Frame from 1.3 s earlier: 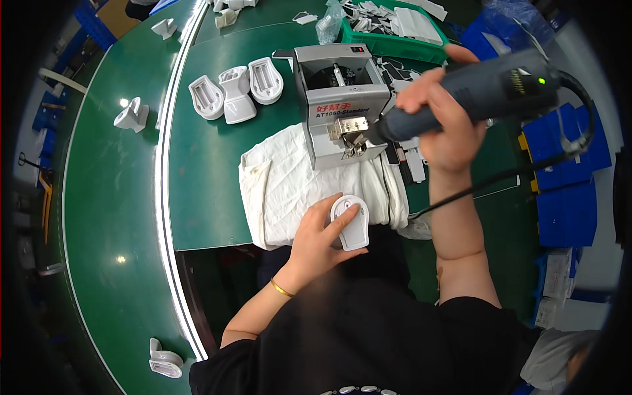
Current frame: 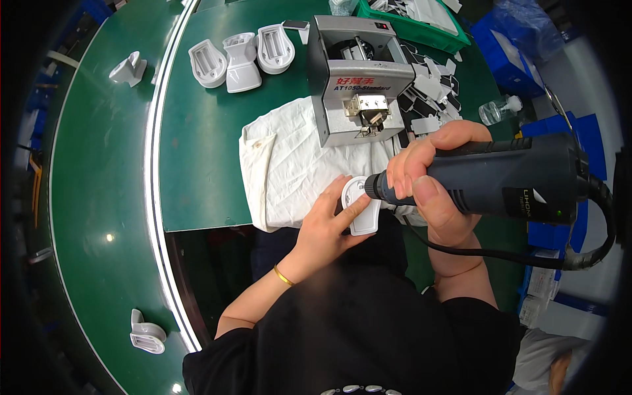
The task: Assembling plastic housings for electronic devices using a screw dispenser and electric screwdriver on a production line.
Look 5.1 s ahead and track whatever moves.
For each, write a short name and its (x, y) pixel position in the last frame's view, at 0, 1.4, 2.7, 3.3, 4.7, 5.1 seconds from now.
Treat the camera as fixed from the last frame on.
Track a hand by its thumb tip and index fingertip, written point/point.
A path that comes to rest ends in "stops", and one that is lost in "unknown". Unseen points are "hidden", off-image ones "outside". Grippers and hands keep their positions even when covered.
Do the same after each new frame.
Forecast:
dark electric screwdriver: (479, 180) (506, 131) (488, 153) stops
white plastic housing: (360, 205) (365, 223) (119, 100) stops
white plastic housing: (147, 334) (147, 334) (128, 300) (249, 181) (369, 209) (396, 209)
white battery cover: hidden hidden hidden (376, 159) (364, 209) (368, 200)
left hand: (364, 230)/(371, 194) (340, 229)/(361, 218) (132, 298)/(112, 277) (195, 186)/(218, 155) (356, 227)/(357, 160) (365, 223)/(351, 151)
right hand: (406, 182)/(431, 132) (492, 115)/(495, 118) (419, 127)/(436, 117) (396, 151)/(390, 133) (371, 202)/(363, 185) (368, 194)/(373, 132)

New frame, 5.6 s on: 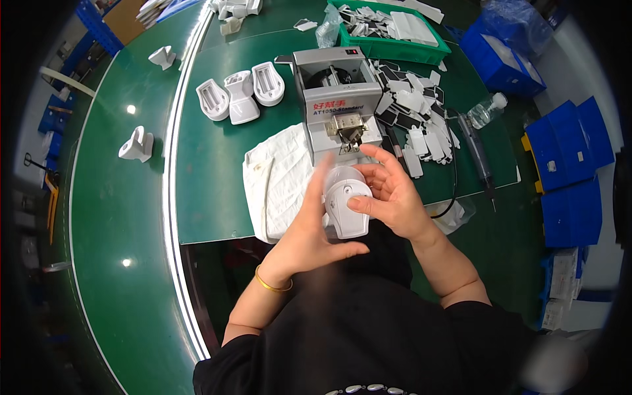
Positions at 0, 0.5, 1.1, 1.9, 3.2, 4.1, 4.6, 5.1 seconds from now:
dark electric screwdriver: (475, 150) (473, 138) (434, 78) (386, 63) (420, 171) (414, 159) (440, 150) (478, 122)
white plastic housing: (347, 203) (350, 214) (349, 214) (351, 213) (351, 215) (352, 215) (350, 215) (330, 215)
left hand: (360, 233)/(328, 162) (362, 246)/(333, 174) (357, 243)/(360, 205) (358, 238)/(360, 204) (356, 239)/(361, 208) (357, 240)/(361, 209) (352, 237)/(364, 211) (305, 230)/(317, 212)
right hand: (358, 201)/(363, 149) (470, 148)/(484, 138) (398, 76)/(413, 36) (355, 70)/(354, 42) (354, 181)/(370, 136) (350, 172)/(360, 137) (375, 168)/(391, 123) (469, 132)/(490, 129)

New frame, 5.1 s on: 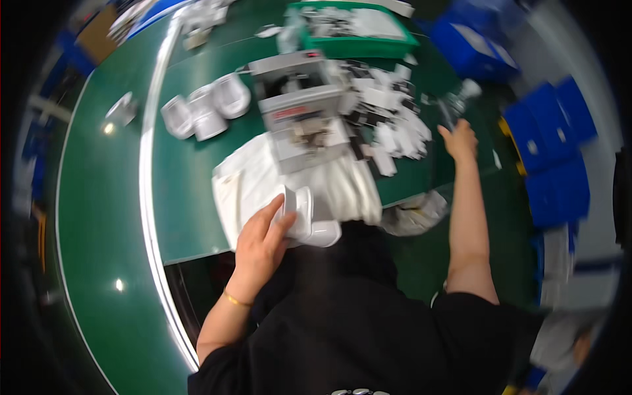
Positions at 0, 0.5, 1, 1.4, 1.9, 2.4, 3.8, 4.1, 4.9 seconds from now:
dark electric screwdriver: (449, 118) (446, 119) (452, 142) stops
white plastic housing: (306, 217) (112, 235) (108, 223) stops
white plastic housing: (178, 118) (178, 118) (178, 118) (166, 123) (316, 197) (319, 194) (317, 195) stops
white battery cover: hidden hidden hidden hidden hidden hidden (369, 146) (334, 201) (319, 204)
left hand: (283, 235)/(293, 216) (124, 238)/(116, 245) (173, 142)/(156, 110) (163, 132)/(153, 119) (326, 237)/(293, 161) (336, 223)/(308, 162) (338, 226)/(306, 165) (338, 227)/(312, 165) (337, 226)/(306, 163)
right hand: (441, 129)/(461, 123) (445, 119)/(463, 107) (395, 119)/(403, 101) (406, 132)/(411, 119) (323, 203)/(319, 160) (389, 137)/(393, 117) (377, 154)/(382, 125) (339, 190)/(337, 174) (325, 196)/(313, 164)

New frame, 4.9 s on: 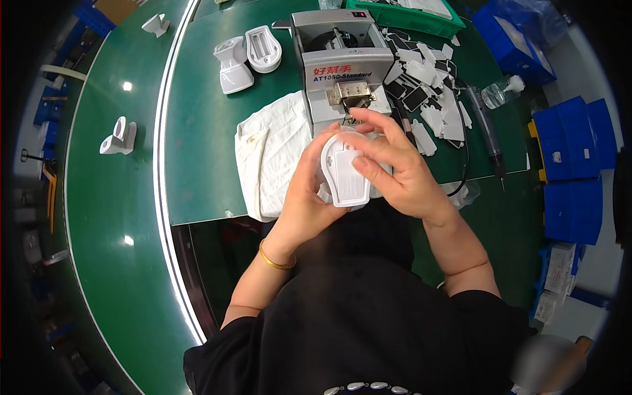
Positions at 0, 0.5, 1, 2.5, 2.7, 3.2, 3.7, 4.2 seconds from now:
dark electric screwdriver: (487, 128) (487, 128) (487, 128) (484, 112) (499, 88) (420, 38) (450, 106) (436, 145)
white plastic housing: (346, 169) (350, 170) (356, 171) (349, 190) stops
white battery cover: (348, 176) (350, 180) (355, 180) (352, 194) (355, 199) stops
left hand: (362, 199)/(337, 130) (362, 197)/(340, 130) (363, 186)/(335, 127) (354, 217)/(351, 165) (353, 222)/(363, 180) (360, 218)/(365, 179) stops
right hand: (355, 167)/(346, 132) (359, 165)/(366, 113) (364, 168)/(374, 114) (477, 118)/(494, 110) (479, 101)/(498, 83) (377, 45)/(383, 26) (393, 112)/(410, 58) (381, 147)/(394, 98)

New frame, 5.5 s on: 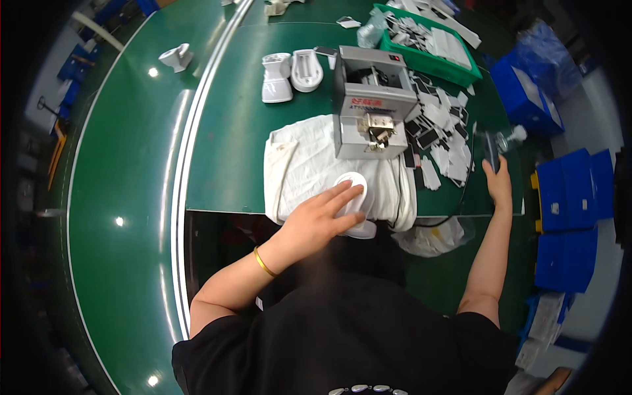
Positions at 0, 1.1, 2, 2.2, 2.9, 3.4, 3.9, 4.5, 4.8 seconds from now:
dark electric screwdriver: (492, 153) (487, 170) stops
white plastic housing: (353, 202) (214, 77) stops
white plastic housing: (276, 78) (274, 76) (324, 150) (301, 138) (298, 131) (319, 159) (359, 185) (364, 187) (364, 189)
white battery cover: hidden hidden hidden hidden hidden (429, 146) (419, 141) (384, 186) (370, 197)
left hand: (337, 223)/(359, 213) (285, 75)/(245, 57) (343, 186)/(297, 119) (312, 153)/(272, 116) (298, 143)/(270, 108) (335, 196)/(293, 129) (375, 225)/(349, 151) (380, 223)/(358, 155) (378, 222)/(357, 159)
right hand: (486, 160)/(498, 153) (413, 145)/(414, 138) (392, 153)/(403, 126) (378, 157)/(398, 128) (385, 164)/(400, 139) (417, 161)/(425, 151) (416, 145)/(426, 127) (389, 193)/(390, 156) (380, 198)/(374, 176)

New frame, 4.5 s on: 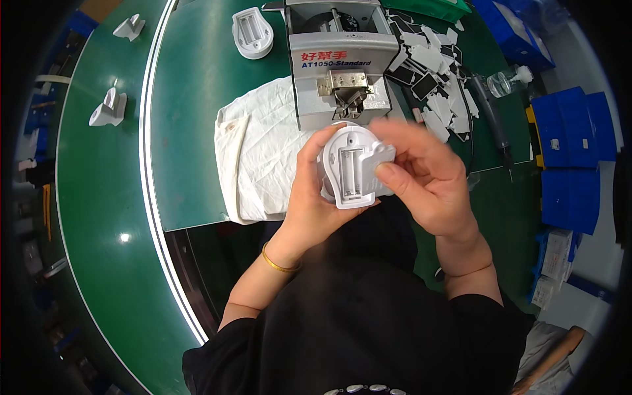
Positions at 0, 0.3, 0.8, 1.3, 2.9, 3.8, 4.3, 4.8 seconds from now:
dark electric screwdriver: (491, 117) (491, 117) (491, 117) (491, 117) (352, 41) (432, 203) (432, 180) (494, 143)
white plastic housing: (350, 166) (351, 166) (354, 167) (346, 182) (358, 191) stops
white battery cover: (375, 168) (360, 178) (358, 187) (349, 188) (359, 197) stops
left hand: (376, 203)/(335, 126) (375, 201)/(335, 129) (359, 182)/(319, 116) (364, 225)/(327, 138) (361, 216)/(371, 185) (359, 217)/(370, 185) (360, 218)/(370, 183) (355, 216)/(369, 184)
right hand: (383, 175)/(377, 126) (372, 177)/(361, 150) (365, 168)/(388, 97) (436, 116)/(442, 88) (357, 78)/(368, 4) (380, 184)/(413, 114) (375, 165)/(394, 108) (394, 148)/(421, 83)

